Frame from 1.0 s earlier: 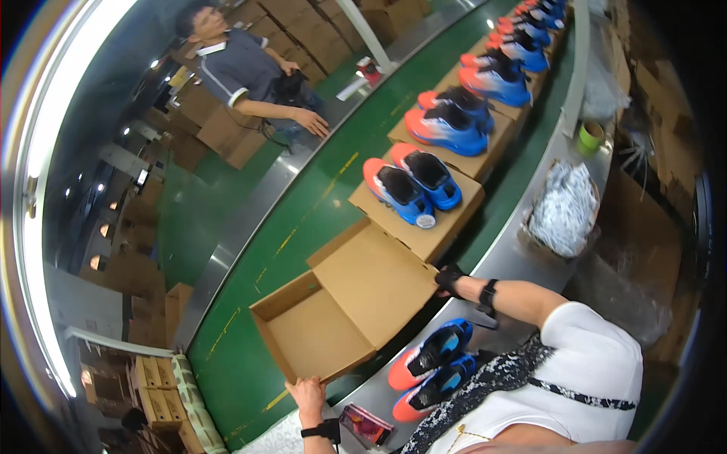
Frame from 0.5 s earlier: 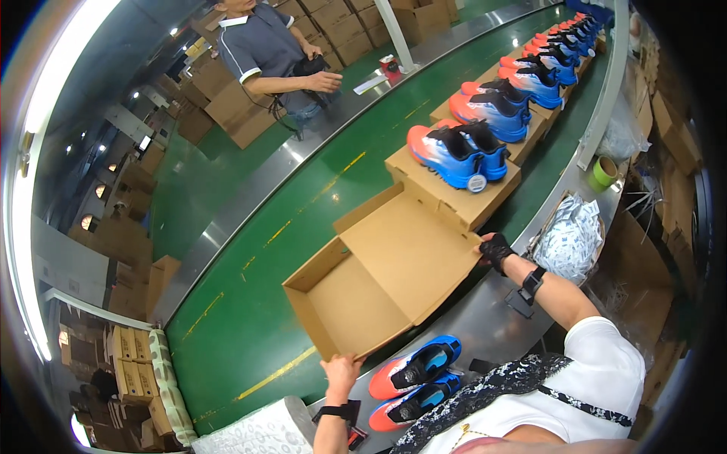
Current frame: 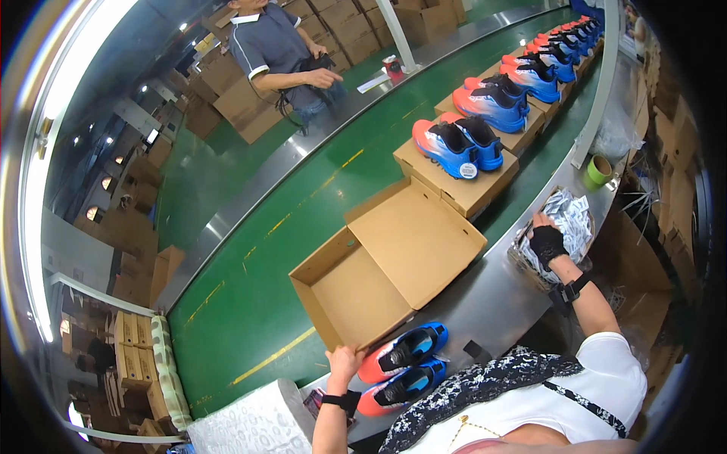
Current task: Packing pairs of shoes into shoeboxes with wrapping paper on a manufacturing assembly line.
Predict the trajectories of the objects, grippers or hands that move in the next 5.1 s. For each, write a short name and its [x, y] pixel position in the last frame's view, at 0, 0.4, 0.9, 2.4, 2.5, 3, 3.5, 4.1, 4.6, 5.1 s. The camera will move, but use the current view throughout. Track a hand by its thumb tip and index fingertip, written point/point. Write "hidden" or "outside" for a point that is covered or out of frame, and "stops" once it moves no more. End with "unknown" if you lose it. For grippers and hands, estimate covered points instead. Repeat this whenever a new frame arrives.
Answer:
brown cardboard shoebox: [381, 267] [395, 281] stops
white patterned wrapping paper sheet: [250, 422] [250, 422] [254, 423] [348, 241] [371, 229] [387, 222] [385, 255] [417, 241] [343, 275] [336, 272]
blue and coral sneaker: [402, 387] [402, 387] [402, 387] [402, 387] [402, 387] [402, 387] [402, 387] [323, 330] hidden hidden
small white desiccant packet: hidden hidden [501, 217] hidden hidden hidden hidden hidden [370, 279] [370, 279]
left hand: [366, 351]/[360, 346] [324, 370]/[318, 365] [272, 427]/[265, 429] [337, 318]/[316, 299] [332, 333]/[314, 314] [293, 347]/[306, 348] [290, 343]/[300, 345] [270, 343]/[276, 349] [290, 318]/[301, 313] [347, 330]/[339, 319]
right hand: [531, 228]/[533, 213] [534, 235]/[534, 235] [508, 206]/[506, 208] [453, 166]/[467, 160] [481, 156]/[497, 149] [491, 160]/[496, 171] [472, 284]/[481, 264] [366, 364]/[376, 356] [339, 348]/[339, 340] [347, 295]/[340, 284]

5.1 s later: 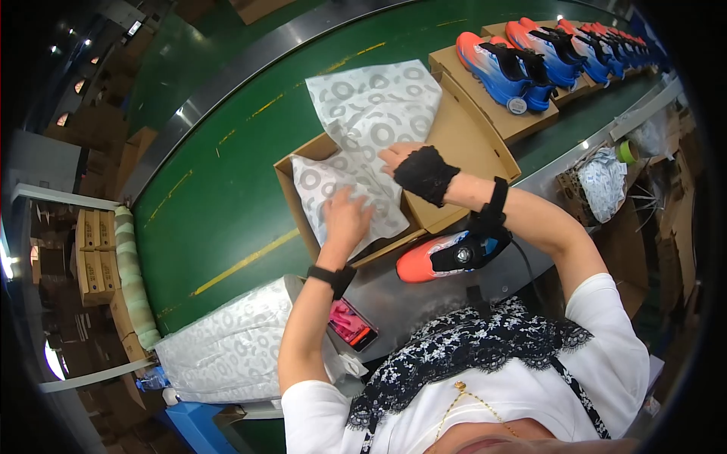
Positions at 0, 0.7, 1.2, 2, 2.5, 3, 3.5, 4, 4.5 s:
brown cardboard shoebox: [398, 170] [398, 170] [398, 170] [398, 170] [398, 170] [398, 170] [398, 170] [357, 162] [350, 180]
white patterned wrapping paper sheet: [363, 148] [361, 160] [371, 154] [343, 155] [338, 164] [385, 159] [342, 147] [333, 167] hidden
blue and coral sneaker: hidden hidden [360, 229] [345, 245] [333, 257] hidden hidden hidden hidden
blue and coral sneaker: [451, 255] [451, 255] [451, 255] [451, 255] [451, 255] [430, 276] [331, 188] [310, 174] hidden
left hand: [373, 217]/[364, 203] [376, 223]/[324, 196] [356, 209]/[310, 189] [375, 223]/[365, 200] [464, 279]/[451, 242] [421, 288]/[398, 246] [333, 188]/[341, 202] [334, 193]/[348, 191] [320, 225]/[325, 223]
right hand: [391, 172]/[386, 158] [385, 143]/[383, 126] [436, 172]/[435, 180] [429, 190]/[445, 145] [364, 142]/[382, 126] [476, 171]/[484, 146] [425, 260]/[425, 249] [419, 200]/[417, 186] [409, 219]/[388, 209]

